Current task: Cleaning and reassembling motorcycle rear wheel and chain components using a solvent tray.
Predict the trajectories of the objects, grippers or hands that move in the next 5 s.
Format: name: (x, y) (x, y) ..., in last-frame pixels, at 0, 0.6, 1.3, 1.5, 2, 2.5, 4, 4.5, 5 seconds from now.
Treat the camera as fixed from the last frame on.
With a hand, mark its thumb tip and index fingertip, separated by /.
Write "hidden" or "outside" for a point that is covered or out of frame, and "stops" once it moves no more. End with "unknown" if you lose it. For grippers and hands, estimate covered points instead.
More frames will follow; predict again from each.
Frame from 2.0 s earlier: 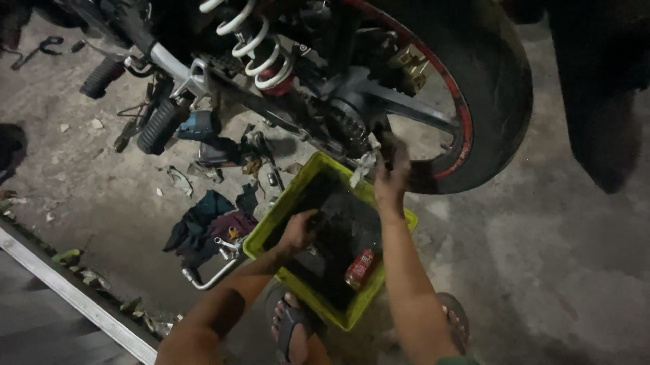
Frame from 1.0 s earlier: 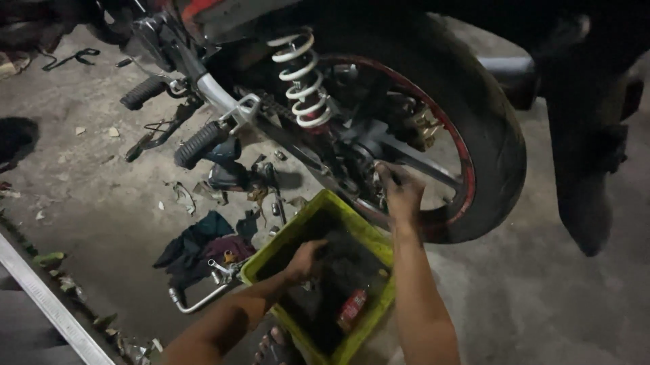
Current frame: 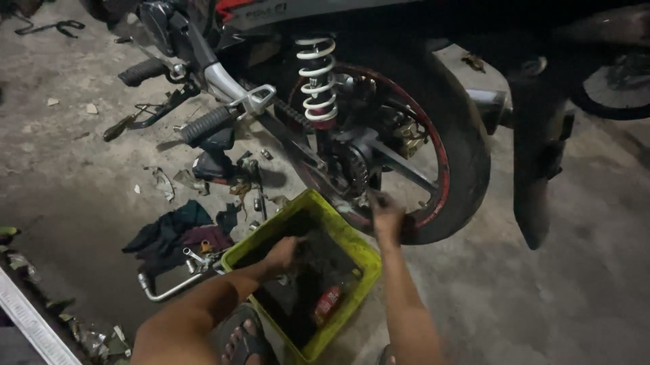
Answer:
left hand: (307, 255)/(306, 254) (298, 265)/(309, 251) (285, 248)/(295, 234) (284, 234)/(294, 222) (313, 267)/(317, 258) (331, 266)/(332, 256) (304, 271)/(304, 260) (291, 271)/(288, 262) (303, 260)/(303, 252)
right hand: (368, 197)/(370, 197) (369, 182)/(365, 179) (347, 197)/(344, 196) (358, 200)/(352, 196) (330, 216)/(336, 211) (300, 237)/(302, 247) (343, 282)/(354, 278) (352, 293)/(360, 285) (324, 228)/(326, 219)

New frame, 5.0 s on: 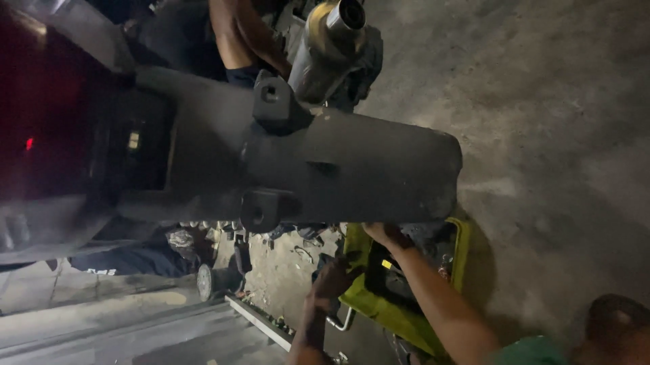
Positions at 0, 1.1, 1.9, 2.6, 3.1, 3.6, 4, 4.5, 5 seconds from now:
small grey cleaning rag: hidden (367, 227) (341, 246) (312, 204) (321, 197) (373, 271) (385, 268) (400, 265) (414, 262)
dark brush with yellow mark: (389, 267) (389, 267) hidden hidden hidden hidden hidden (413, 254) (430, 251)
small greasy metal part: hidden (359, 245) (376, 250) (386, 255) (366, 249) (375, 239) (385, 243) (377, 250) (406, 259)
left hand: (359, 272)/(357, 261) (371, 247)/(366, 231) (376, 246)/(380, 240) (384, 252)/(390, 248) (363, 250)/(371, 242) (368, 235)/(379, 230) (391, 248)/(387, 235) (377, 245)/(378, 242) (418, 273)/(410, 252)
right hand: (384, 208)/(380, 199) (360, 226)/(365, 222) (335, 237)/(334, 239) (308, 201)/(308, 200) (317, 201)/(325, 200) (366, 252)/(372, 251) (440, 274)/(445, 259) (420, 272)/(435, 259) (419, 263)/(435, 259)

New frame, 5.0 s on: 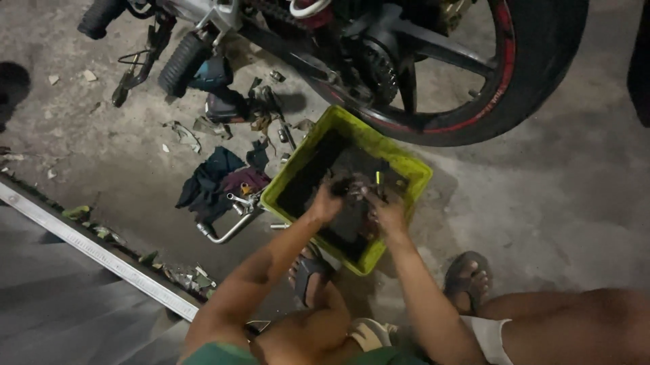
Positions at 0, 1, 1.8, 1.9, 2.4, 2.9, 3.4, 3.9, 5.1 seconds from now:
yellow-green plastic tray: (347, 189) (347, 189) (347, 189) (347, 189) (347, 189) (347, 189) (347, 189) (347, 189) (417, 222)
small grey cleaning rag: (357, 190) (365, 193) (365, 188) (364, 186) (352, 172) (356, 169) (349, 172) hidden hidden
dark brush with yellow mark: (380, 184) (388, 179) (383, 178) (383, 177) (361, 189) (357, 191) (359, 197) (365, 197) hidden
small greasy metal part: (341, 187) (343, 195) (343, 186) (339, 184) (341, 169) (344, 173) (341, 177) (350, 183) hidden
small bottle with red label: (373, 225) (373, 225) (373, 225) (373, 225) hidden hidden hidden hidden (431, 257)
left hand: (351, 201)/(345, 182) (356, 200)/(356, 188) (348, 199)/(346, 186) (348, 190)/(346, 179) (350, 174)/(344, 165) (349, 174)/(348, 170) (345, 175)/(342, 172) (356, 178)/(350, 172) (391, 220)/(385, 211)
right hand: (368, 190)/(374, 193) (376, 192)/(381, 189) (372, 186)/(381, 187) (373, 184)/(380, 188) (361, 195)/(360, 200) (357, 193)/(355, 201) (361, 204)/(358, 200) (363, 199)/(361, 206) (436, 238)/(431, 240)

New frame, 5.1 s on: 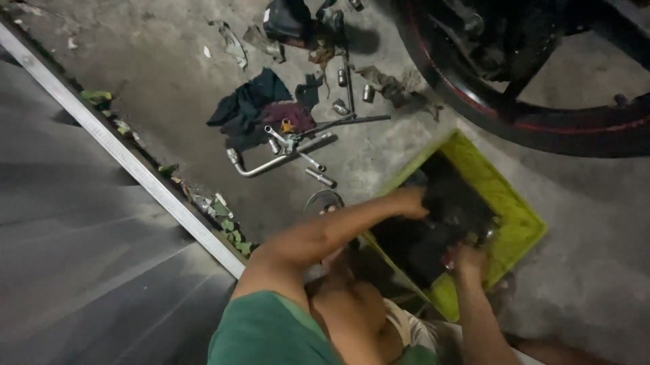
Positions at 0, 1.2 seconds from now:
yellow-green plastic tray: (454, 223) (485, 222)
small bottle with red label: (453, 260) (486, 250)
left hand: (429, 213)/(423, 201) (364, 164)/(367, 170)
right hand: (463, 243)/(458, 243) (313, 170)/(314, 153)

